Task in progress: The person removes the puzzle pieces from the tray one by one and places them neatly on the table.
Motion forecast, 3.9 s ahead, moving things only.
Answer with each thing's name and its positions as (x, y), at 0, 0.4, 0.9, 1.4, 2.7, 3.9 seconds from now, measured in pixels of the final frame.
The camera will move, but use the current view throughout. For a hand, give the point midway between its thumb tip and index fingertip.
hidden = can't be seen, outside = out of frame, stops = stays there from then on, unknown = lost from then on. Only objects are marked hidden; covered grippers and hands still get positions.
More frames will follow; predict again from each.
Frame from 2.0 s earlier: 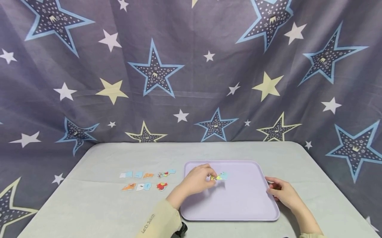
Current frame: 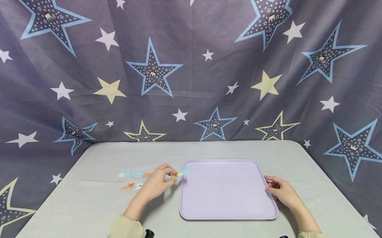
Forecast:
blue and yellow puzzle piece: (181, 173) (171, 173) (159, 176) (149, 178) (115, 183) (112, 187)
left hand: (174, 176) (164, 177) (153, 179) (142, 181) (106, 187) (104, 189)

